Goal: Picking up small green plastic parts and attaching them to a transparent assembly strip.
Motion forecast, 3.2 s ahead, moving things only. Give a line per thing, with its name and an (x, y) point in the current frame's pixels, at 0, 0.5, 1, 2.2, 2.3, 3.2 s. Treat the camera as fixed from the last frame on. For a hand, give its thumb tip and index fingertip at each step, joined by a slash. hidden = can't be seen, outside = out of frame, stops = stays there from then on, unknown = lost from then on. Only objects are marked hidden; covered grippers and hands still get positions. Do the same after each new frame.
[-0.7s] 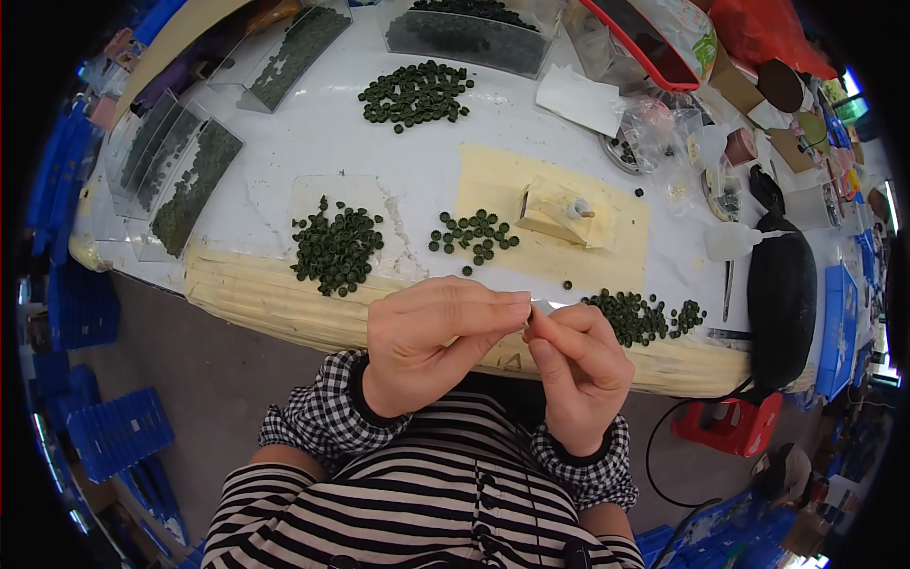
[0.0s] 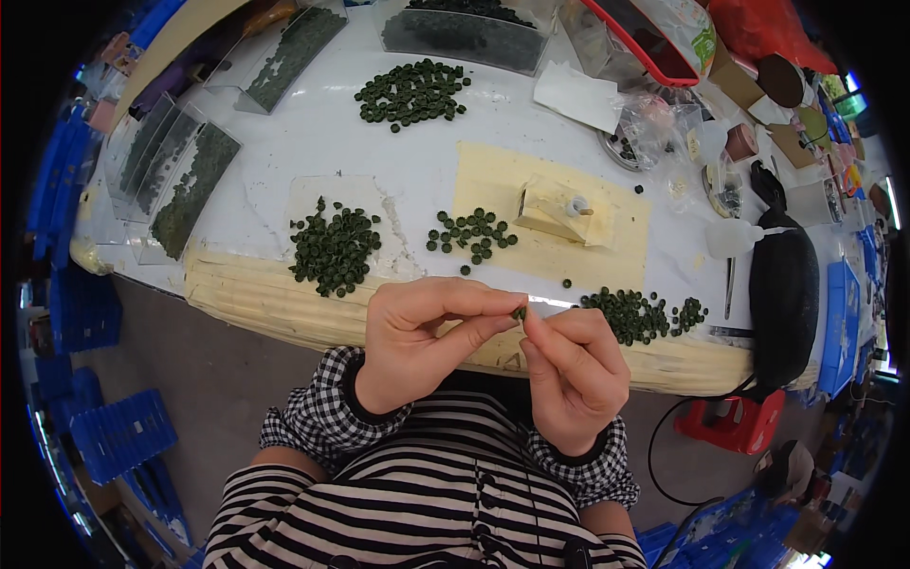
small round green plastic part: (519, 313) (512, 319) (514, 310) (506, 299) (503, 295) hidden
left hand: (496, 324)/(513, 297) (490, 326)/(507, 309) (494, 321)/(509, 301) (478, 299)/(508, 285) (473, 296)/(506, 284) unknown
right hand: (522, 341)/(527, 310) (517, 343)/(517, 314) (517, 339)/(518, 309) (556, 345)/(567, 316) (571, 341)/(585, 312) (560, 339)/(575, 306)

